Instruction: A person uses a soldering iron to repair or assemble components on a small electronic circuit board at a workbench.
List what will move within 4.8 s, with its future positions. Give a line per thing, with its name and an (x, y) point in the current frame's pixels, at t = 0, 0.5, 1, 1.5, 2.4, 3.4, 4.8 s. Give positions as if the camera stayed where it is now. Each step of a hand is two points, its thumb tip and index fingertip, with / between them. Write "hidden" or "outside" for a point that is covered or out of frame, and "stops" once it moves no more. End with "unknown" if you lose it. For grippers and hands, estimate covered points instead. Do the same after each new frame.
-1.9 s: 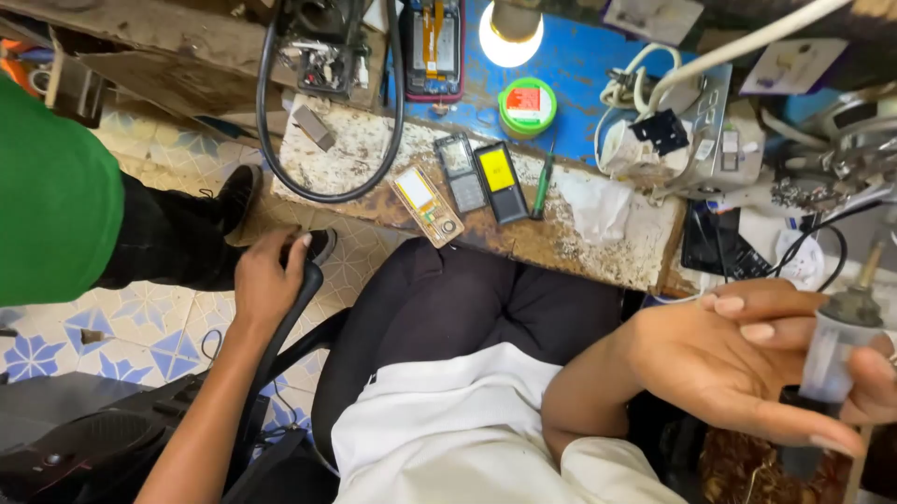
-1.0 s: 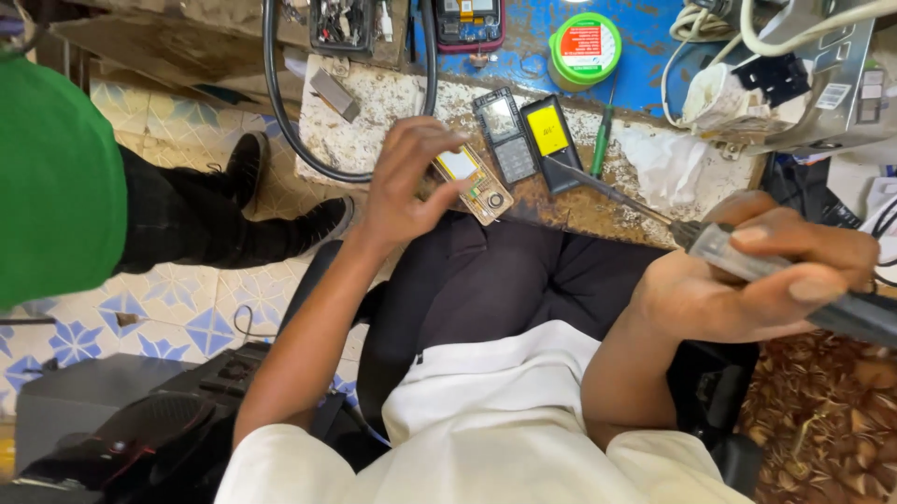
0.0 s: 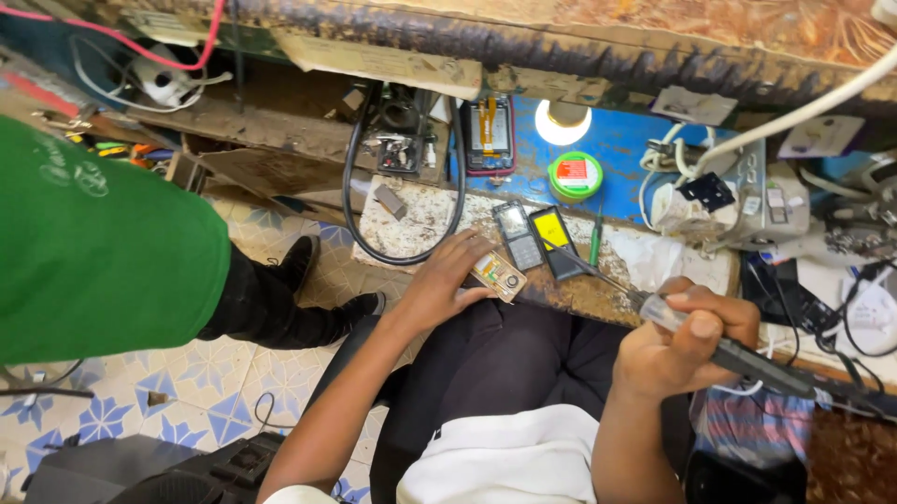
soldering iron: (694, 332) (689, 327) (683, 324) stops

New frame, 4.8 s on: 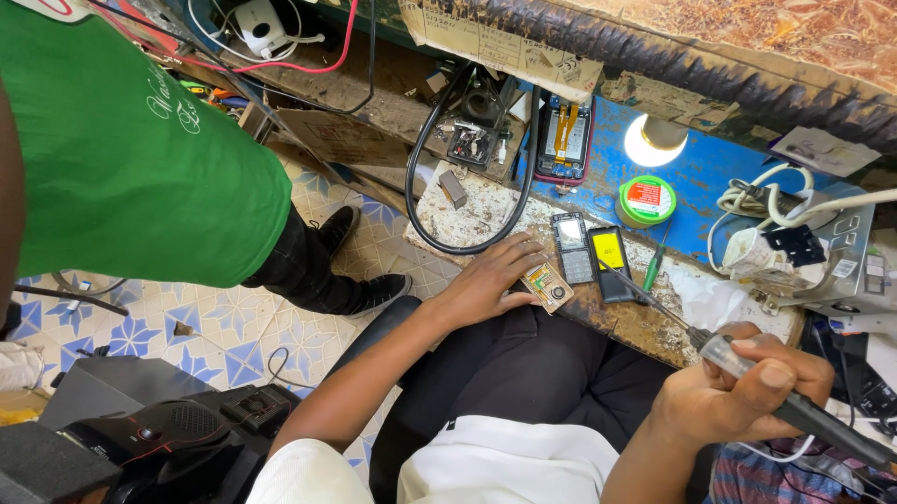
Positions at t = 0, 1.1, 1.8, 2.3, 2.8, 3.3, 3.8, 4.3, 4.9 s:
soldering iron: (750, 375) (748, 374) (746, 373) (746, 374) (739, 371) (736, 371) (734, 372) (726, 371) (719, 372)
right hand: (779, 365)/(754, 356) (776, 366)/(753, 355) (776, 366)/(752, 357) (774, 367)/(752, 359) (767, 364)/(746, 356) (761, 363)/(742, 358) (760, 363)/(739, 358) (751, 361)/(733, 356) (747, 362)/(729, 357)

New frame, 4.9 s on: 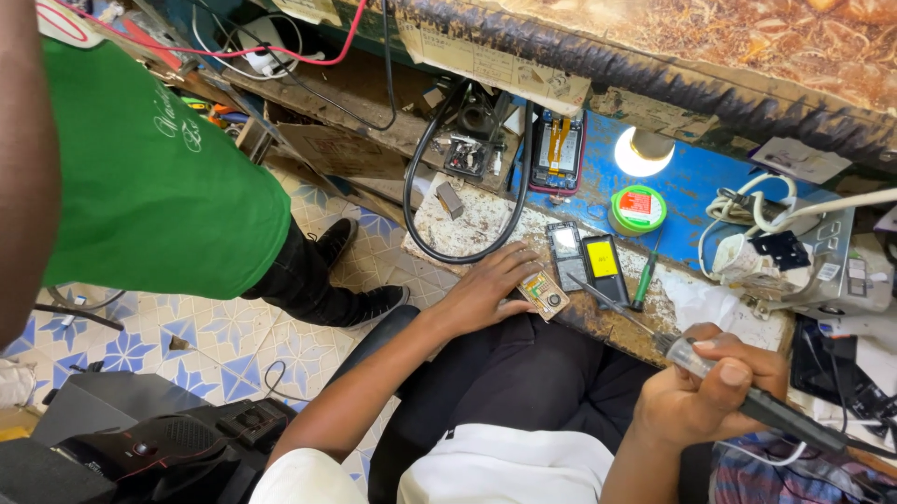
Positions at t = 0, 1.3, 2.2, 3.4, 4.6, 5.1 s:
right hand: (735, 363)/(719, 359) (718, 354)/(698, 353) stops

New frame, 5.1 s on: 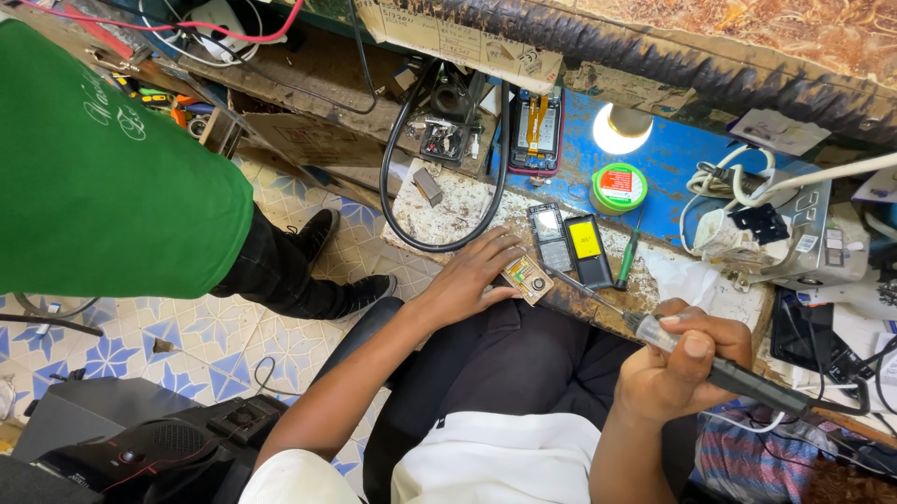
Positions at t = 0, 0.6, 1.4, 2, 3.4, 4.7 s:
soldering iron: (680, 347) (676, 345) (663, 310) (641, 290) (616, 294) (597, 291)
right hand: (698, 339)/(679, 334) (697, 336)/(678, 331) (660, 296)/(663, 301) (644, 287)/(647, 288) (616, 289)/(625, 291) (596, 289)/(607, 289)

